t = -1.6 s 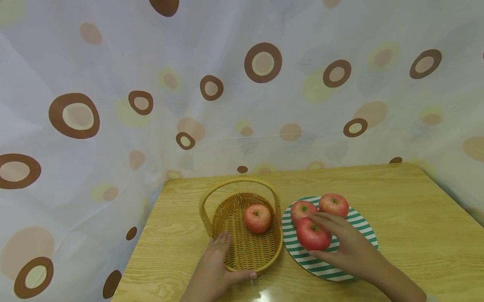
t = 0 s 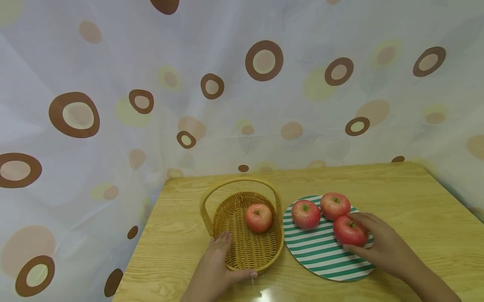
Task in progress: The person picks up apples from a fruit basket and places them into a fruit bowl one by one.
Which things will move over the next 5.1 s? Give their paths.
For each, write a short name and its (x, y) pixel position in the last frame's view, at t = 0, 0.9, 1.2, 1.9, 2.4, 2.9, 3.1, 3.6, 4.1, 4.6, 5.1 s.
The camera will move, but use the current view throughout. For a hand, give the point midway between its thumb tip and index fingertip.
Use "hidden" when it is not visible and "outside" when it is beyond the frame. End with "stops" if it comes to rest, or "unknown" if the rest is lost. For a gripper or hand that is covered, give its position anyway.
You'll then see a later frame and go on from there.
right hand: (344, 228) (347, 229) (347, 229) (331, 230) (305, 232) (280, 239) (270, 240) (254, 237) (246, 228) (249, 220) (251, 217)

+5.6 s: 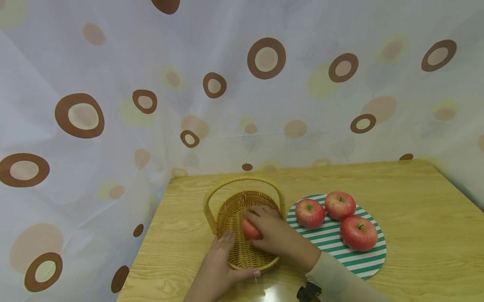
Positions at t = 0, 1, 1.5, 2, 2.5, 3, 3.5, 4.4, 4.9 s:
red apple: (254, 226) (253, 232) (253, 234) (256, 234) (257, 239) (265, 241) (278, 241) (304, 241) (315, 244)
right hand: (250, 223) (250, 229) (249, 231) (252, 231) (253, 234) (261, 237) (273, 238) (297, 237) (305, 239)

